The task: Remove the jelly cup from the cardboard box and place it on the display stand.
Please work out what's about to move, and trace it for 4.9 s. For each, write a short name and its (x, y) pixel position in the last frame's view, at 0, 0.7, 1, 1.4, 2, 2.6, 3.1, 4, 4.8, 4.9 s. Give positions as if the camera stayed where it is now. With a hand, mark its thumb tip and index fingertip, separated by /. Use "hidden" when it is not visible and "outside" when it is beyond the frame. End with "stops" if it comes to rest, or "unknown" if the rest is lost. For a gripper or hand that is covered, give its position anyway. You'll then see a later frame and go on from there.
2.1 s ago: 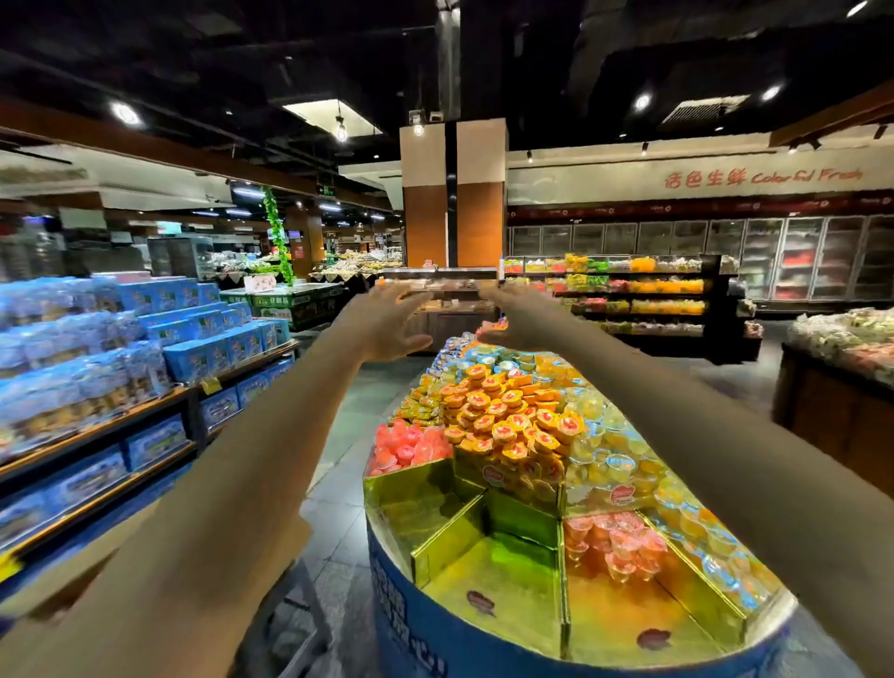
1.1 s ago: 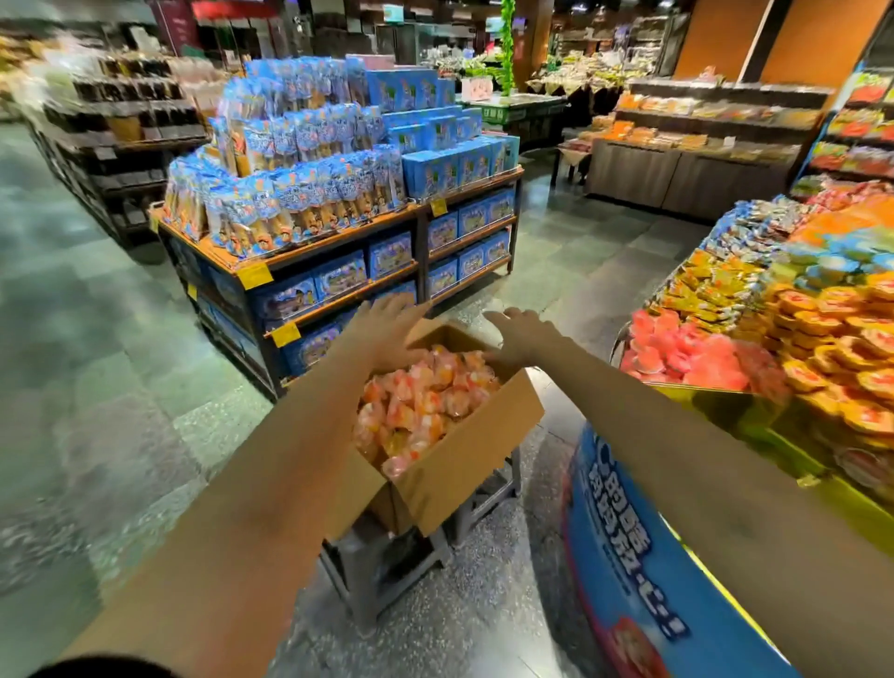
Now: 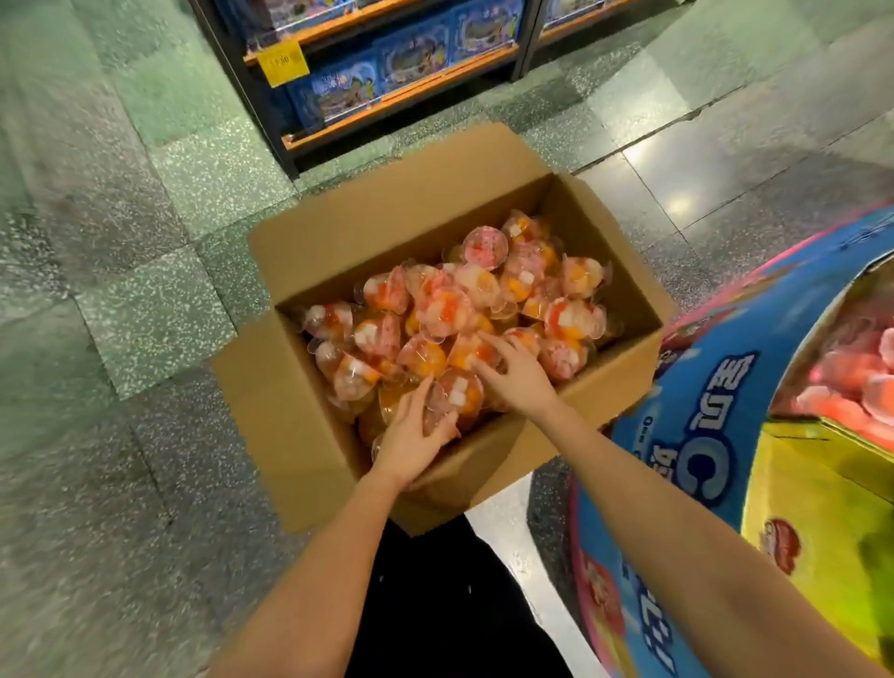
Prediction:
pink-lidded fruit jelly cup: (472, 352) (467, 372) (455, 371) (452, 339) (733, 465) outside outside outside outside outside
pink-lidded fruit jelly cup: (455, 396) (448, 403) (443, 412) (439, 392) (626, 499) outside outside outside outside outside
pink-lidded fruit jelly cup: hidden (437, 438) (429, 446) (422, 430) (562, 541) outside outside outside outside outside
left hand: (455, 406)/(431, 370) (432, 397)/(422, 389) (422, 401)/(419, 398) (418, 371)/(420, 374) (622, 469)/(634, 428) outside outside outside outside outside
right hand: (468, 363)/(477, 332) (452, 378)/(480, 357) (438, 375)/(460, 373) (442, 342)/(467, 332) (751, 509)/(727, 466) outside outside outside outside outside

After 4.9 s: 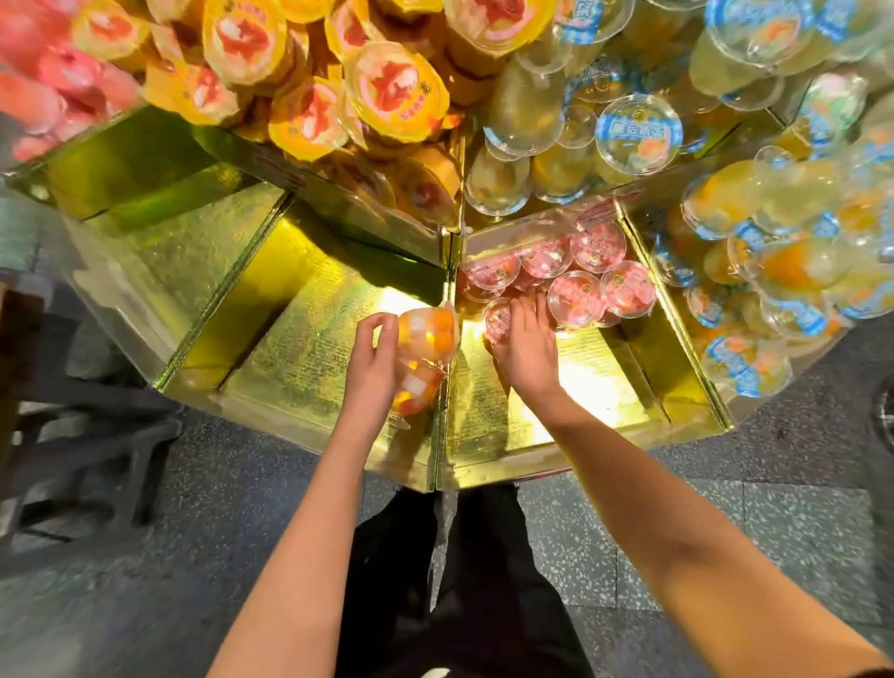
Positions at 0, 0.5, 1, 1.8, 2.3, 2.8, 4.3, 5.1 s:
pink-lidded fruit jelly cup: (426, 333) (436, 335) (480, 360) (557, 355) (498, 312) (503, 312) (517, 311) (517, 311)
pink-lidded fruit jelly cup: (416, 384) (423, 386) (448, 400) (459, 405) (427, 380) (430, 371) (488, 362) (485, 360)
left hand: (390, 319)/(400, 319) (400, 318)/(410, 319) (451, 329)/(466, 331) (469, 335)/(484, 330) (405, 340)/(401, 335) (410, 345)/(395, 339) (504, 370)/(474, 336) (492, 377)/(468, 322)
right hand: (495, 340)/(518, 299) (497, 344)/(516, 298) (533, 363)/(541, 333) (554, 363)/(585, 323) (493, 345)/(500, 302) (503, 336)/(507, 301) (544, 362)/(554, 335) (503, 350)/(529, 321)

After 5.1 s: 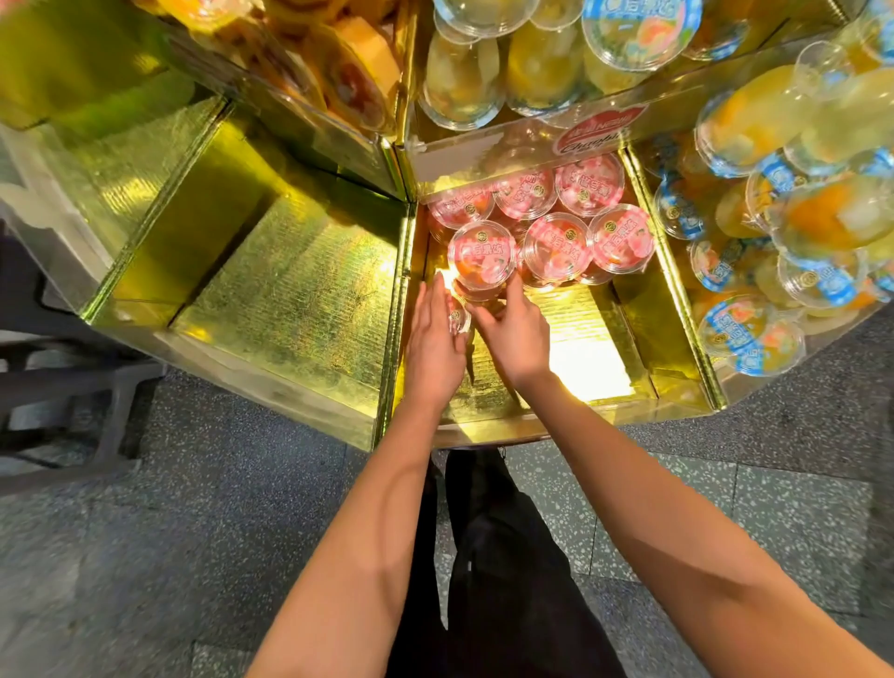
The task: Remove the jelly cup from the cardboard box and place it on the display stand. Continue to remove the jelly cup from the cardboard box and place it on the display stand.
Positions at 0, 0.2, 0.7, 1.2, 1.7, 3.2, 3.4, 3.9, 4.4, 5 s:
left hand: (458, 333)/(434, 268) (462, 324)/(434, 257) (459, 341)/(432, 287) (458, 333)/(447, 269) outside outside outside outside outside outside
right hand: (473, 304)/(507, 274) (481, 300)/(510, 266) (496, 324)/(528, 286) (512, 344)/(553, 303) (33, 286)/(46, 215) outside outside outside outside outside

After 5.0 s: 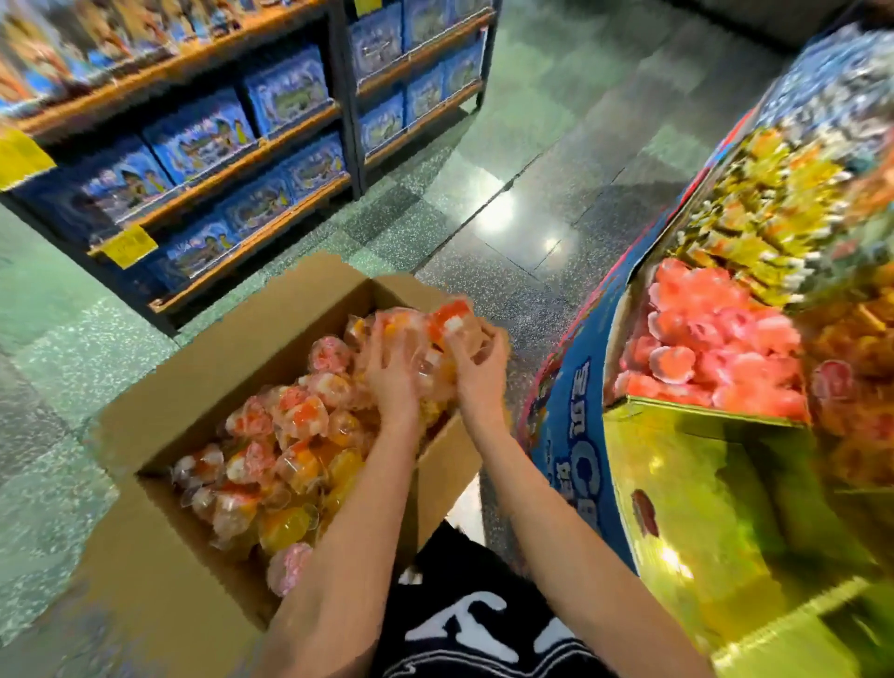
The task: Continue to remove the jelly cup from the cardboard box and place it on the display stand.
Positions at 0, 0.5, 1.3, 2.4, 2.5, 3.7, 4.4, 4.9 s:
pink-lidded fruit jelly cup: (455, 326) (713, 469) outside outside outside outside stops
pink-lidded fruit jelly cup: (402, 333) (638, 433) outside outside outside outside outside outside
pink-lidded fruit jelly cup: (434, 373) (641, 492) outside outside outside outside outside outside
left hand: (412, 333)/(393, 315) (642, 433)/(635, 395) outside outside outside outside outside outside
right hand: (452, 334)/(473, 328) (706, 469)/(733, 480) outside outside outside outside outside outside

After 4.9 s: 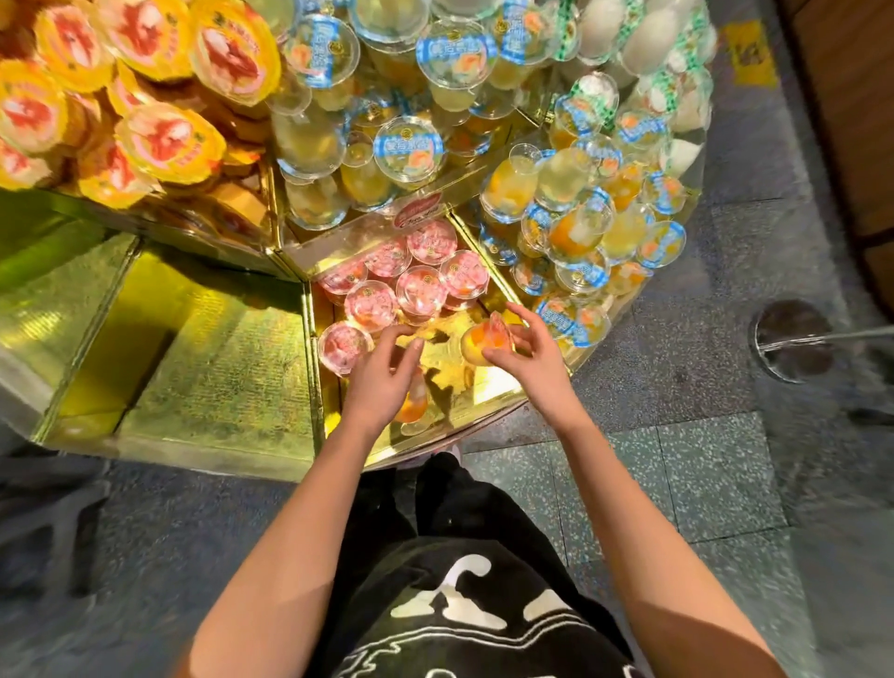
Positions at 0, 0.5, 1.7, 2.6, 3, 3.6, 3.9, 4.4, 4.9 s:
pink-lidded fruit jelly cup: (409, 400) (425, 379) (464, 351) (499, 317) stops
left hand: (420, 338)/(422, 331) (442, 359)/(429, 360) (487, 362)/(466, 315) (507, 328)/(484, 293) (446, 341)/(432, 311) (48, 439)/(19, 408) outside outside outside
right hand: (483, 352)/(501, 308) (464, 348)/(484, 327) (517, 352)/(540, 316) (544, 342)/(567, 325) (531, 347)/(553, 324) (151, 386)/(159, 331) outside outside outside

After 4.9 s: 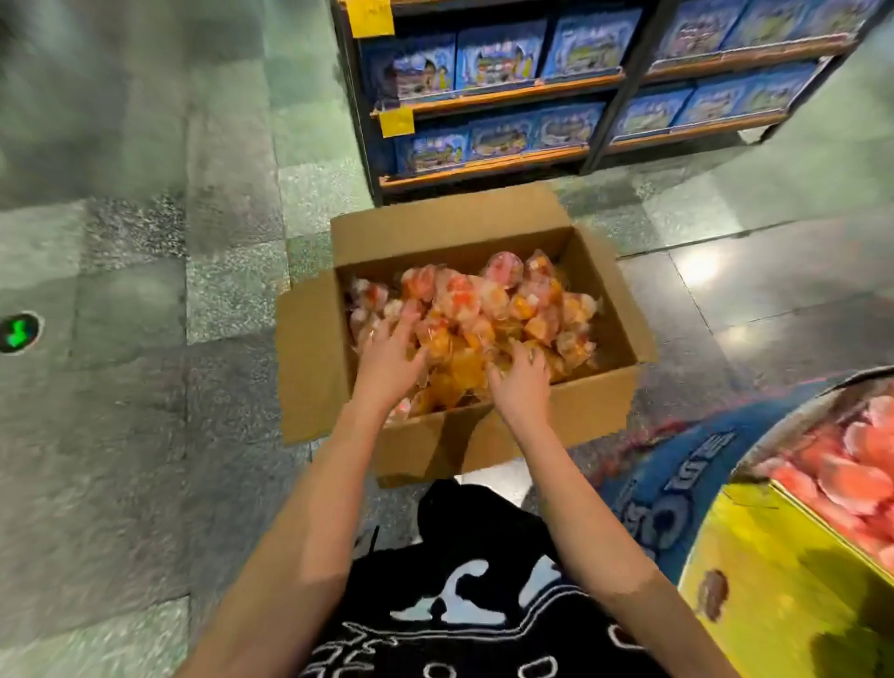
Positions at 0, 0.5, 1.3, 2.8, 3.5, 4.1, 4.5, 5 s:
pink-lidded fruit jelly cup: (490, 298) (490, 298) (474, 297) (582, 360) outside outside outside outside
pink-lidded fruit jelly cup: (460, 301) (460, 301) (453, 302) (547, 307) outside outside outside outside
pink-lidded fruit jelly cup: hidden hidden hidden (520, 349) outside outside outside outside
left hand: (428, 344)/(413, 310) (436, 313)/(418, 291) (451, 297)/(435, 304) (543, 294)/(536, 285) outside outside outside outside
right hand: (491, 358)/(515, 338) (480, 298)/(498, 284) (460, 283)/(469, 284) (578, 348)/(599, 345) outside outside outside outside

